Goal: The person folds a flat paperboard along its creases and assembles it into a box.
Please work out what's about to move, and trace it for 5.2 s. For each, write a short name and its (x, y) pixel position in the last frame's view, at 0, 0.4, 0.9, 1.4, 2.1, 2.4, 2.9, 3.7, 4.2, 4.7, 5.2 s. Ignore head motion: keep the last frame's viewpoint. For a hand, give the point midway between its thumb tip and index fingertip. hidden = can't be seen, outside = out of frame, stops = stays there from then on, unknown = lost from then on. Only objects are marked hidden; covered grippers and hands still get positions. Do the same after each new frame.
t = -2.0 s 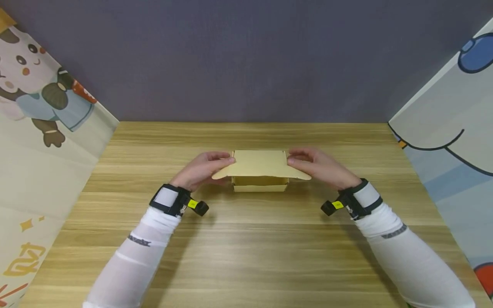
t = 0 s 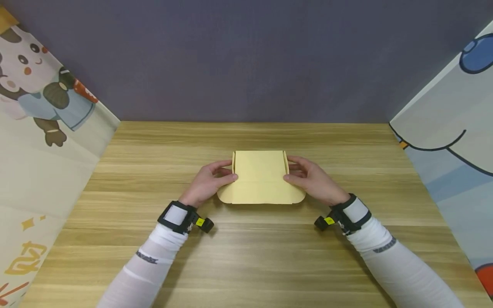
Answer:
tan cardboard box: (260, 175) (261, 166) (261, 154) (259, 158) (258, 162) stops
left hand: (236, 170) (233, 161) (229, 148) (226, 145) (227, 150) (230, 154) (234, 162) (237, 161) (235, 155) stops
right hand: (287, 167) (291, 160) (295, 147) (293, 147) (285, 160) (285, 160) (286, 159) (287, 157) (287, 148) (292, 147) (293, 149)

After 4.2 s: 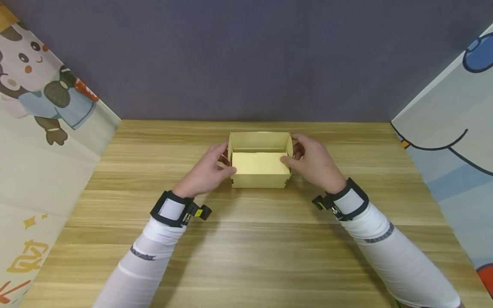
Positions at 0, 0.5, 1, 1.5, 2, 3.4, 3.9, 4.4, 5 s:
right hand: (288, 147) (294, 146) (294, 149) (294, 150) (292, 152) (291, 147) (294, 150) (295, 154) (293, 159)

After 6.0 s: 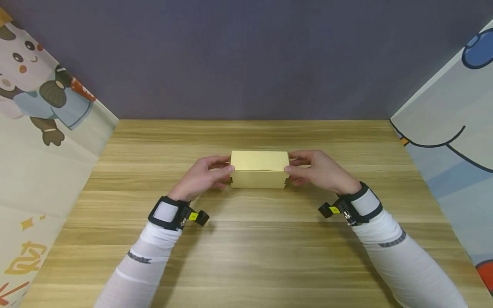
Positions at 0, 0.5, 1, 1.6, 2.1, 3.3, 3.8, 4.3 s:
tan cardboard box: (260, 169) (260, 169) (259, 163) (260, 154) (261, 157) (262, 165) stops
left hand: (233, 164) (234, 165) (233, 161) (233, 153) (234, 151) (239, 158) stops
right hand: (289, 162) (289, 163) (289, 159) (292, 147) (291, 149) (287, 155) stops

